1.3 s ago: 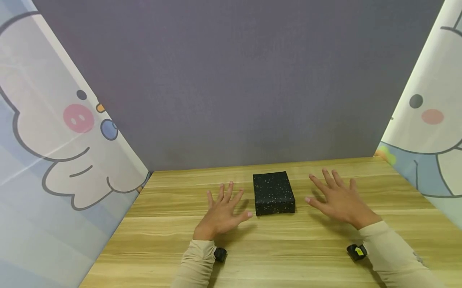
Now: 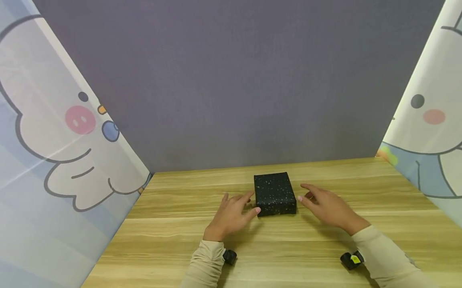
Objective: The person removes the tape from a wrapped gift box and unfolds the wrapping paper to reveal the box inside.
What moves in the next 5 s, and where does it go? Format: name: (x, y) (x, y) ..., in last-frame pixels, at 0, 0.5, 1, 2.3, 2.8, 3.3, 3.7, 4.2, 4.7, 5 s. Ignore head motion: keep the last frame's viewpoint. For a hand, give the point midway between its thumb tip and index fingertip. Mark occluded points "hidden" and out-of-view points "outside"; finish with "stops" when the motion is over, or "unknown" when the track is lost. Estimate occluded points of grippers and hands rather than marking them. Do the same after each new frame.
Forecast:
gift box wrapped in black speckled paper: (275, 194) (275, 194) (275, 193) (270, 186) (270, 188) (278, 193) (274, 194) (270, 196) (271, 194) (271, 191)
left hand: (257, 202) (259, 201) (264, 203) (252, 189) (253, 193) (260, 195) (250, 191) (248, 187) (254, 189) (254, 190)
right hand: (302, 194) (298, 196) (294, 197) (291, 194) (293, 195) (299, 190) (295, 192) (289, 197) (291, 195) (292, 194)

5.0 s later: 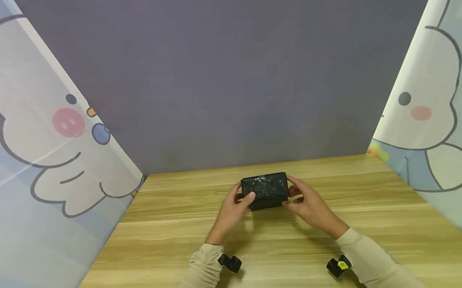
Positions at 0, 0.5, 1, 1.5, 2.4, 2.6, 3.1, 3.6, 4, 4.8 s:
gift box wrapped in black speckled paper: (265, 190) (264, 191) (265, 191) (267, 191) (270, 197) (270, 197) (271, 198) (272, 199) stops
left hand: (248, 189) (248, 191) (253, 194) (255, 198) (258, 205) (259, 205) (259, 208) (261, 209) (262, 207) (261, 198)

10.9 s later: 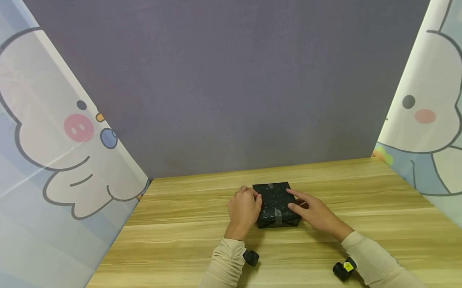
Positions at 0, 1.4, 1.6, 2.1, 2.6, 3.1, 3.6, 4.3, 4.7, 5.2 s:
left hand: (259, 200) (254, 200) (251, 200) (247, 204) (253, 208) (250, 197) (256, 192) (278, 214) stops

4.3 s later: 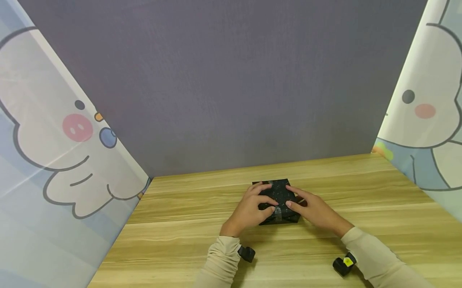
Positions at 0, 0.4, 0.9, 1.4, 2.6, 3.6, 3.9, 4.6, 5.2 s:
left hand: (277, 211) (278, 213) (278, 213) (278, 214) (281, 223) (288, 234) (285, 240) (286, 216) (269, 204)

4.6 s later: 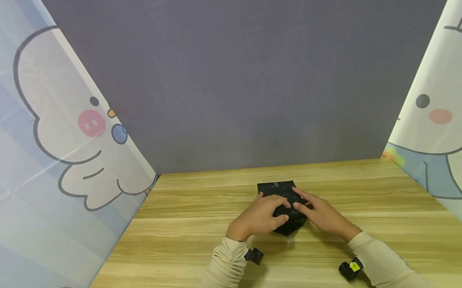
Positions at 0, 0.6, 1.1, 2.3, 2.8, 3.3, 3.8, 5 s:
left hand: (292, 218) (275, 205) (275, 210) (277, 207) (273, 203) stops
right hand: (296, 198) (302, 197) (310, 195) (306, 193) (302, 195) stops

